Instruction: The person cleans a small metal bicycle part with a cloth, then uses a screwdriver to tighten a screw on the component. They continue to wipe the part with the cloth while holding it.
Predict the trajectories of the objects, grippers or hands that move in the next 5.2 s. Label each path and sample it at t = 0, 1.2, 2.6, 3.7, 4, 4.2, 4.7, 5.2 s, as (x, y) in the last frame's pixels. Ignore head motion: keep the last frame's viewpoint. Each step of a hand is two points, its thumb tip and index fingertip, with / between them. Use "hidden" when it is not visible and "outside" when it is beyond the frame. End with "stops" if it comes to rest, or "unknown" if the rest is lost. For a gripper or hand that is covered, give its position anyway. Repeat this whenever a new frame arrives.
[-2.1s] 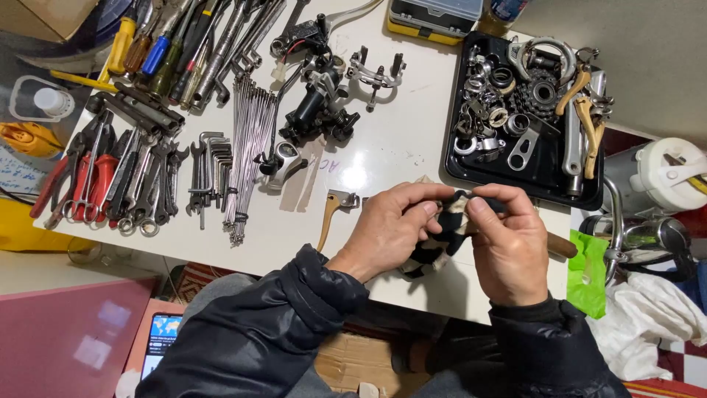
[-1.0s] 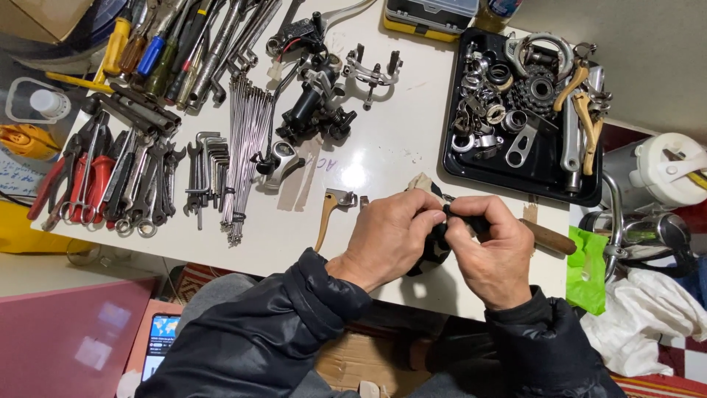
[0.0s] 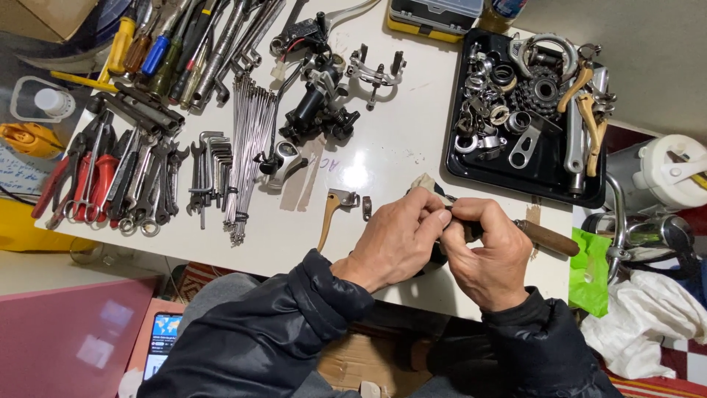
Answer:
black and cream striped cloth: (434, 234) (435, 236) (414, 231) (416, 250) stops
brake lever with tan handle: (333, 209) (333, 209) hidden (341, 203) (345, 200) (346, 200) (349, 197) (369, 196)
small curved metal clamp: (367, 207) (367, 207) (367, 207) (367, 207) (367, 207) (368, 206) (370, 197) (391, 194)
left hand: (442, 210)/(440, 214) (437, 206)/(434, 223) (398, 186)/(397, 179) (342, 198)/(348, 182) (345, 220)/(344, 187) (342, 212)/(346, 182) (348, 205)/(347, 191) (382, 209)/(383, 177)
right hand: (459, 214)/(456, 213) (451, 214)/(453, 205) (451, 208)/(452, 193) (400, 209)/(398, 199) (360, 219)/(373, 213) (351, 215)/(372, 214) (367, 205)/(379, 209) (393, 197)/(395, 203)

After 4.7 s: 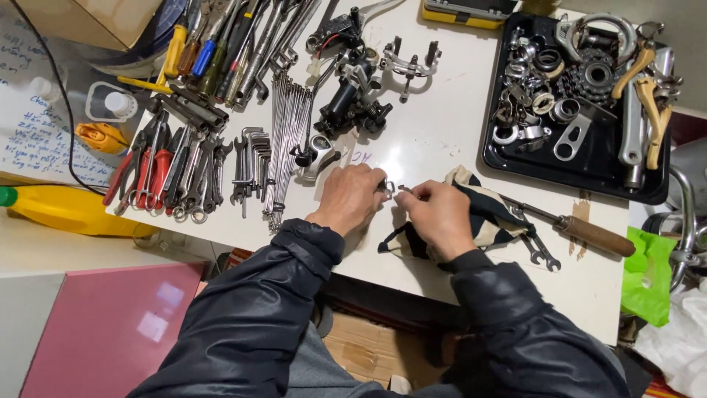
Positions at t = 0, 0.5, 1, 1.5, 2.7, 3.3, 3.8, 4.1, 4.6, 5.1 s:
brake lever with tan handle: (382, 189) (401, 186) (412, 193) (416, 198) (409, 223) (405, 234) (397, 239) (400, 249) (405, 268) (421, 253)
small curved metal clamp: (402, 189) (422, 184) (432, 185) (434, 188) (446, 202) (449, 209) (445, 208) (444, 217) (455, 237) (481, 245)
left hand: (381, 197)/(380, 183) (414, 200)/(415, 168) (429, 208)/(432, 170) (443, 214)/(434, 170) (441, 212)/(439, 186) (444, 219)/(444, 202) (442, 215)/(445, 208) (445, 231)/(449, 214) (461, 251)/(463, 237) (482, 236)/(477, 231)
right hand: (400, 197)/(412, 201) (425, 187)/(427, 194) (435, 188)/(436, 193) (439, 186)/(439, 198) (456, 218)/(452, 207) (459, 212)/(450, 207) (445, 205)/(441, 199) (449, 217)/(449, 213) (455, 243)/(449, 232) (478, 243)/(478, 238)

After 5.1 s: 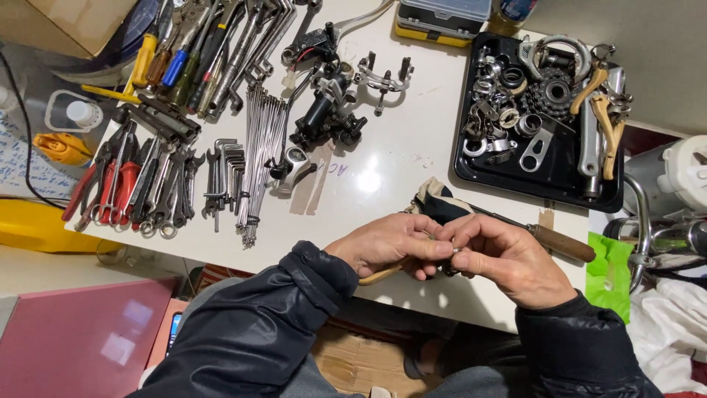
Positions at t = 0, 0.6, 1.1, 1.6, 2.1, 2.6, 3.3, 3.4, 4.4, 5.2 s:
black and cream striped cloth: (442, 207) (442, 207) (429, 249) (412, 247) (411, 236) (422, 264) stops
brake lever with tan handle: (393, 269) (425, 253) (452, 239) (447, 235) (450, 278) (440, 261) (432, 249) (435, 245) (442, 219) (443, 224)
small curved metal clamp: (452, 259) (452, 253) (480, 245) (480, 242) (472, 252) (464, 263) (460, 247) (463, 243) (446, 230) (445, 235)
small screw: hidden hidden hidden hidden (392, 209) hidden hidden hidden (441, 228) (442, 234)
left hand: (453, 250)/(449, 244) (453, 227)/(451, 231) (418, 236)/(415, 227) (398, 223)/(403, 228) (429, 277)/(437, 276) (374, 205)/(386, 194) (384, 207)/(379, 207) (386, 206)/(382, 203) (437, 227)/(444, 215) (437, 228)/(440, 223)
right hand: (449, 257)/(449, 252) (451, 259)/(454, 248) (472, 254)/(480, 239) (473, 252)/(483, 243) (466, 272)/(474, 268) (466, 271)/(473, 265) (458, 254)/(462, 243) (460, 252)/(465, 239) (445, 237)/(453, 221) (443, 239)/(449, 226)

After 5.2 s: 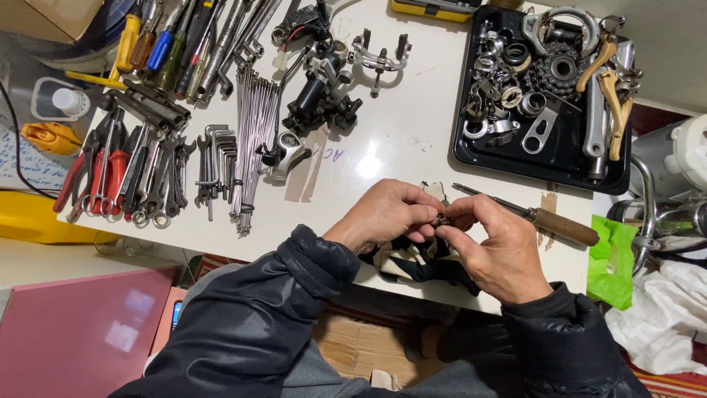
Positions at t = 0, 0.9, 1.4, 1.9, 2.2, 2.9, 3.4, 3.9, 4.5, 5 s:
brake lever with tan handle: (441, 210) (437, 205) (439, 205) (440, 202) (442, 200) (437, 200) (435, 201) (424, 192) (419, 180) (409, 170)
small curved metal clamp: (443, 221) (440, 222) (440, 222) (441, 222) (442, 221) (438, 220) (436, 218) (436, 212) (438, 197) (421, 190)
left hand: (435, 213)/(438, 209) (432, 214)/(435, 218) (437, 212)/(438, 214) (440, 215)/(443, 209) (439, 216)/(441, 201) (437, 215)/(441, 207) (435, 206)/(439, 208) (438, 203)/(440, 209) (433, 190)/(434, 196) (416, 174)/(417, 179)
right hand: (441, 225)/(446, 212) (435, 226)/(439, 216) (437, 226)/(442, 217) (438, 226)/(442, 217) (439, 223)/(443, 214) (436, 221)/(440, 212) (436, 221)/(439, 214) (432, 217)/(436, 209) (434, 207)/(438, 203) (480, 191)/(489, 184)

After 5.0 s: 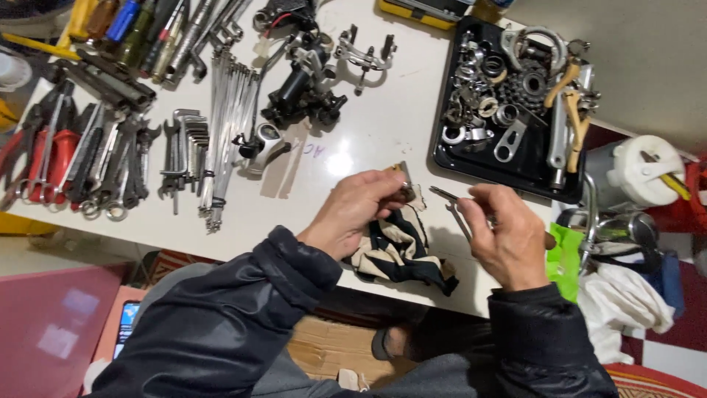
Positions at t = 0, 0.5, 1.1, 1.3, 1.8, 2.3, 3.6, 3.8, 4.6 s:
brake lever with tan handle: (395, 171) (395, 170) (371, 146) (359, 134) (343, 130) (333, 125) (327, 118) (330, 118) (325, 114)
small curved metal clamp: (407, 192) (402, 190) (384, 168) (375, 156) (371, 155) (370, 149) (366, 142) (367, 142) (360, 140)
wooden-handled screwdriver: (490, 220) (512, 229) (476, 240) (441, 261) (446, 257) (447, 251) (425, 260) (425, 266) (424, 255)
left hand: (404, 176)/(403, 181) (395, 169)/(397, 176) (371, 147)/(379, 156) (362, 139)/(368, 146) (363, 138)/(366, 138) (359, 137)/(364, 136) (358, 132)/(363, 128) (356, 130)/(362, 126) (352, 129)/(357, 126)
right hand: (464, 196)/(472, 190) (512, 241)/(518, 213) (485, 254)/(501, 214) (456, 266)/(467, 236) (460, 259)/(472, 233) (460, 256)/(479, 225) (435, 282)/(458, 263) (457, 273)/(443, 280) (432, 270)/(452, 263)

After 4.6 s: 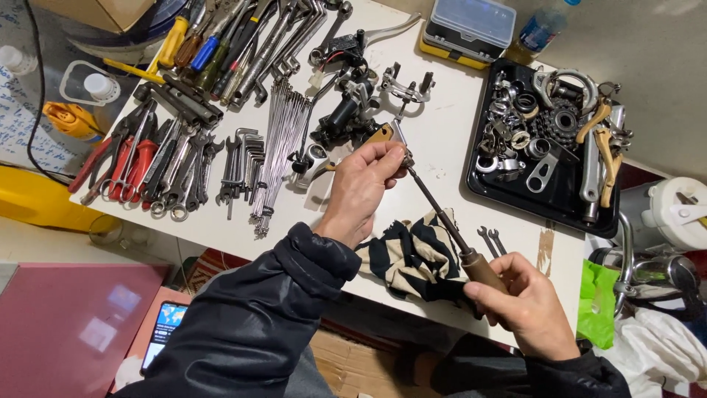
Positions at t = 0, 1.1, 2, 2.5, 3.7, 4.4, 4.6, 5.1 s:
right hand: (467, 287)/(487, 282) (483, 284)/(478, 289) (466, 285)/(482, 272) (469, 287)/(484, 277) (477, 275)/(463, 292) (455, 291)/(469, 275) (482, 276)/(458, 287) (475, 281)/(462, 286)

